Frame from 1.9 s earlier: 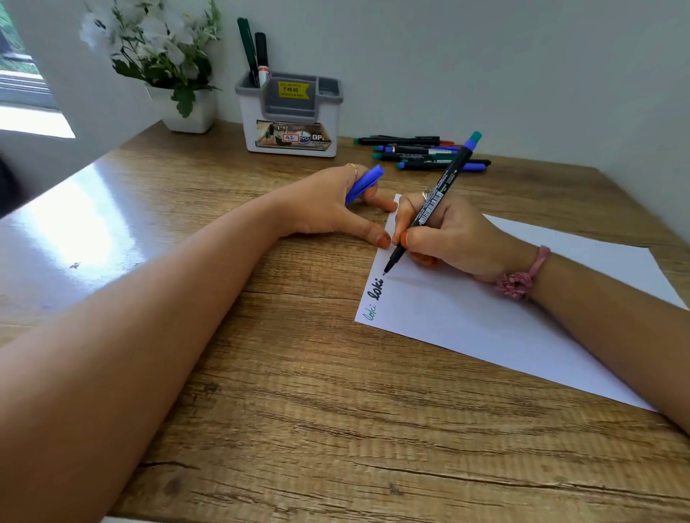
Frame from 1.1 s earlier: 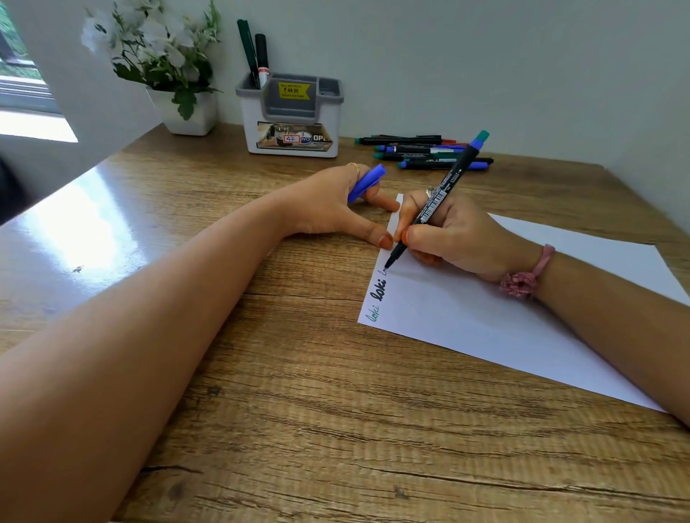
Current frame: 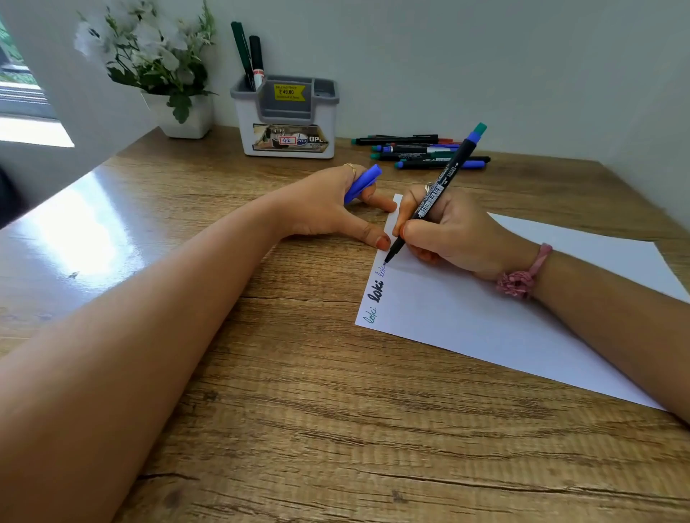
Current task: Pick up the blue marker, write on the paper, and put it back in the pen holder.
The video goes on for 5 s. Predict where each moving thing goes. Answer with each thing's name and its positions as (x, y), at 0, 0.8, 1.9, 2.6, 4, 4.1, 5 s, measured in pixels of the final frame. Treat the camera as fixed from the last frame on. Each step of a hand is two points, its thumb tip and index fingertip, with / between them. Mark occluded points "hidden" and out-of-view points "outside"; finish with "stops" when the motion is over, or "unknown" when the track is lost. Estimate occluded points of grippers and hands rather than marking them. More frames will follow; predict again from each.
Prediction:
blue marker: (436, 193) (435, 193) (451, 174) (414, 162) (274, 4) outside (249, 57)
blue marker cap: (362, 182) (363, 181) (362, 183) (359, 155) outside outside (247, 33)
left hand: (393, 242)/(377, 199) (394, 242)/(376, 198) (394, 201)/(364, 203) (369, 153)/(376, 151) outside outside (249, 36)/(227, 27)
right hand: (400, 229)/(401, 230) (398, 229)/(396, 230) (419, 166)/(423, 174) (430, 163)/(439, 160) (404, 211)/(399, 195) stops

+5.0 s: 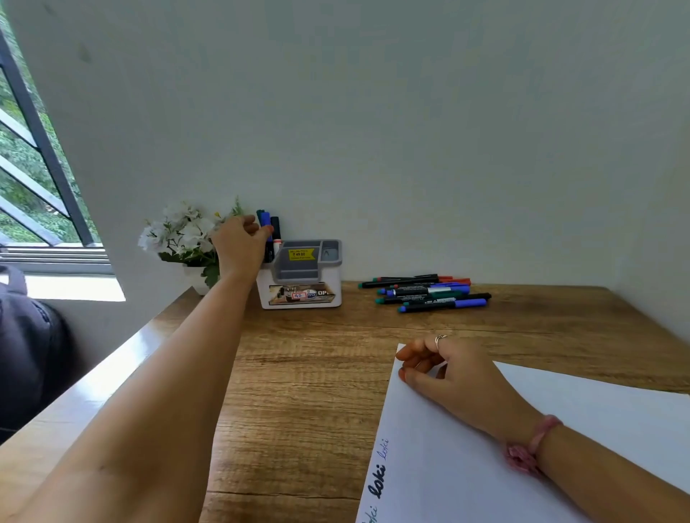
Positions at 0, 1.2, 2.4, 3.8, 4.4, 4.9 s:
blue marker: (443, 305) (443, 305) (409, 334) (441, 367) (453, 345) (435, 342)
blue marker cap: (470, 303) (470, 303) (448, 338) (376, 361) (356, 339) (364, 351)
left hand: (268, 222)/(252, 216) (414, 305)/(410, 296) (362, 325)/(379, 315) (415, 379)/(388, 397) (387, 386)/(371, 360) (394, 406)/(369, 379)
right hand: (402, 368)/(394, 356) (416, 342)/(417, 335) (422, 347)/(419, 329) (419, 369)/(392, 360) (439, 345)/(400, 356) (404, 376)/(401, 379)

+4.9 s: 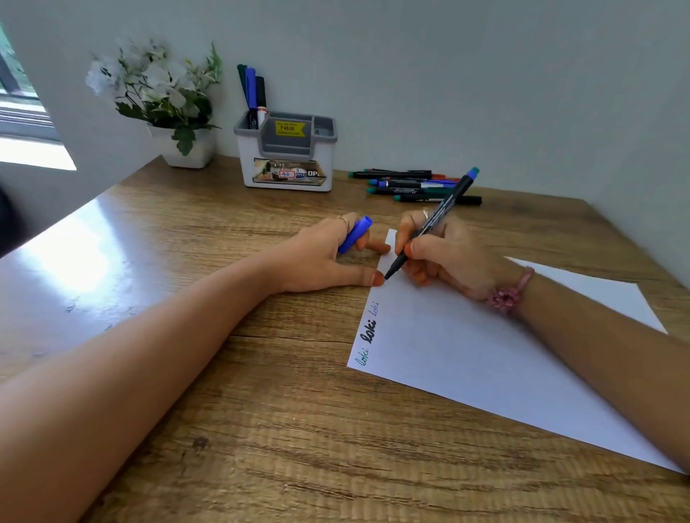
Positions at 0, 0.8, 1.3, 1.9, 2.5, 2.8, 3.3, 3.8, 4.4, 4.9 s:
blue marker: (432, 222) (427, 232) (424, 234) (424, 232) (426, 230) (426, 228) (426, 225) (436, 218) (448, 219) (423, 222)
blue marker cap: (355, 234) (354, 237) (352, 236) (353, 237) (352, 236) (352, 237) (352, 238) (353, 239) (355, 233) (369, 229)
left hand: (386, 276)/(364, 252) (389, 273)/(365, 254) (384, 274)/(359, 256) (385, 272)/(359, 256) (385, 269)/(360, 255) (382, 266)/(364, 252) (380, 266)/(358, 255) (380, 265)/(357, 259) (376, 250)/(351, 251) (374, 238)/(385, 237)
right hand: (401, 249)/(398, 250) (396, 263)/(391, 264) (392, 264)/(390, 267) (390, 259)/(389, 262) (392, 257)/(391, 257) (388, 259)/(392, 257) (393, 251)/(396, 253) (399, 239)/(405, 240) (424, 215)/(403, 219) (396, 220)/(399, 220)

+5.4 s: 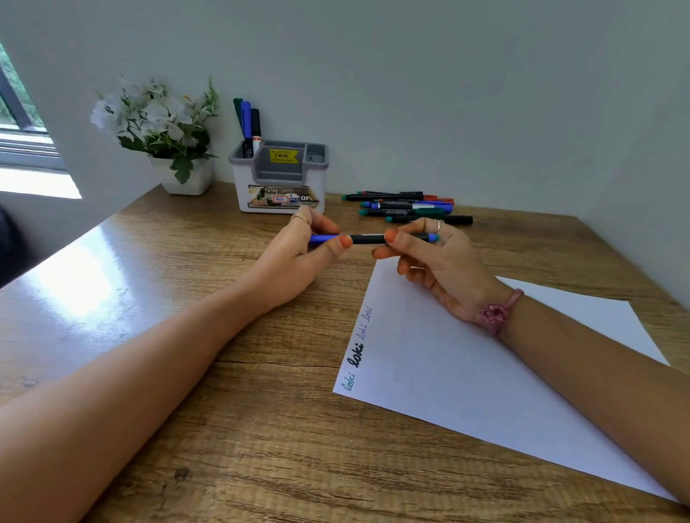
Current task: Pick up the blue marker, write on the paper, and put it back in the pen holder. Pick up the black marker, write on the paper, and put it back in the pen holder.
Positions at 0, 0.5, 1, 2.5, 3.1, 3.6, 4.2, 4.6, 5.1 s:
blue marker: (374, 238) (370, 244) (238, 66) (240, 133) stops
blue marker cap: (328, 239) (330, 243) (207, 17) (239, 121) stops
black marker: (429, 219) (429, 219) (429, 219) (430, 217) (373, 206) (434, 239) (429, 218) (427, 223) (455, 219)
black marker cap: (459, 220) (459, 220) (459, 220) (459, 215) (381, 239) (376, 252) (369, 224) (370, 230) (334, 239)
left hand: (350, 237)/(343, 229) (355, 240)/(343, 226) (239, 26)/(218, 12) (407, 213)/(399, 212) (378, 165)/(366, 167) (427, 221)/(413, 220) (399, 219)/(361, 242) (410, 228)/(347, 248) (362, 267)/(359, 246)
right hand: (390, 232)/(395, 232) (383, 234)/(385, 246) (394, 225)/(371, 226) (399, 245)/(384, 244) (391, 244)/(385, 236) (398, 224)/(387, 245) (404, 211)/(388, 210) (413, 215)/(391, 216) (461, 192)/(410, 217)

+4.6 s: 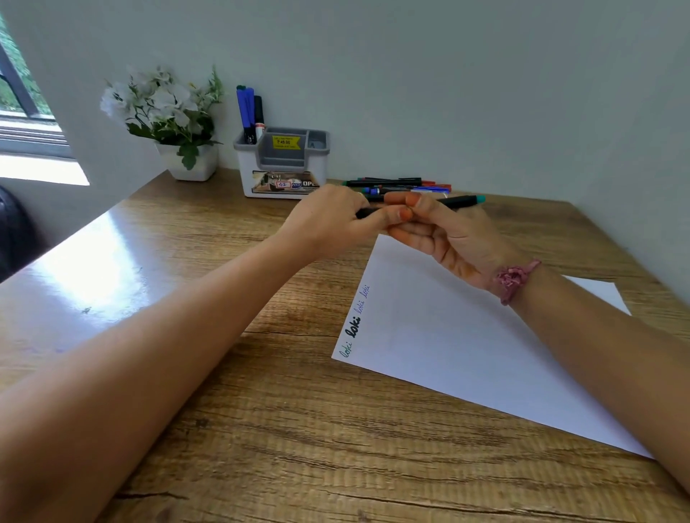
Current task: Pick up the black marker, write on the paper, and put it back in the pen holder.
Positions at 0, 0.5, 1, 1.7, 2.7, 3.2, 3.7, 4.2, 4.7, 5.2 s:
black marker: (423, 206) (447, 203) (426, 239) (410, 225) (408, 232) (410, 230) (409, 226) (410, 225) (446, 192) (425, 220)
black marker cap: (369, 212) (333, 222) (341, 234) (341, 231) (342, 233) (343, 232) (342, 231) (342, 231) (343, 227) (346, 222)
left hand: (406, 210)/(347, 230) (361, 248)/(359, 229) (376, 269)/(355, 247) (375, 270)/(354, 242) (377, 274)/(351, 242) (376, 265)/(349, 243) (376, 265)/(348, 242) (375, 264)/(348, 243) (374, 267)/(345, 241) (373, 236)/(360, 237)
right hand: (409, 198)/(389, 199) (455, 177)/(407, 200) (398, 242)/(389, 248) (380, 265)/(378, 265) (373, 278)/(373, 275) (380, 273)/(369, 268) (377, 269)/(375, 269) (374, 265)/(374, 265) (398, 214)/(397, 212) (401, 220)/(403, 214)

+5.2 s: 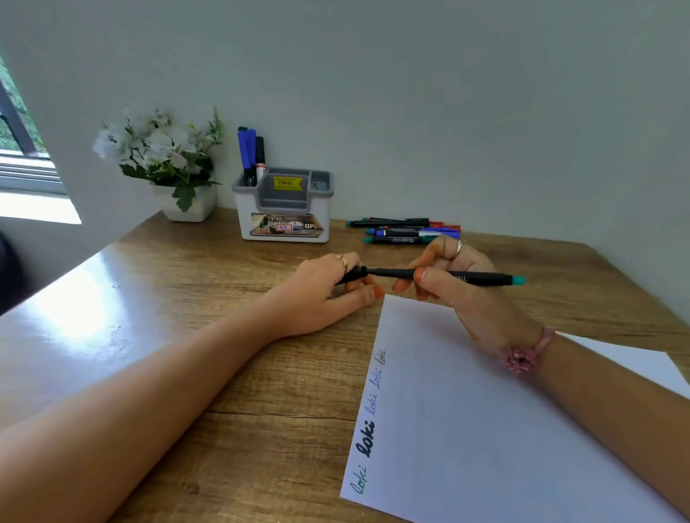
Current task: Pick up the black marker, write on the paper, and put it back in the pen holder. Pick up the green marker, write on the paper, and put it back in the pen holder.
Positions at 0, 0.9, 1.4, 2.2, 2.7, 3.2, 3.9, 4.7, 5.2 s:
black marker: (444, 276) (397, 271) (390, 279) (233, 90) (257, 156) (265, 163) stops
black marker cap: (353, 275) (349, 268) (348, 272) (220, 43) (257, 140) (267, 156) stops
green marker: (404, 239) (404, 239) (404, 239) (404, 239) (404, 239) (404, 239) (404, 240) (452, 270) (435, 274)
left hand: (383, 290)/(369, 290) (371, 275)/(379, 261) (368, 282)/(376, 265) (237, 56)/(215, 52) (266, 148)/(248, 130) (340, 156)/(340, 145) (379, 228)/(385, 220) (414, 288)/(416, 272) (403, 276)/(375, 287)
right hand: (416, 274)/(418, 267) (409, 275)/(412, 267) (402, 279)/(401, 289) (397, 293)/(391, 277) (397, 293)/(391, 279) (397, 292)/(390, 280) (419, 263)/(418, 249) (435, 244)/(407, 259) (414, 269)/(389, 263)

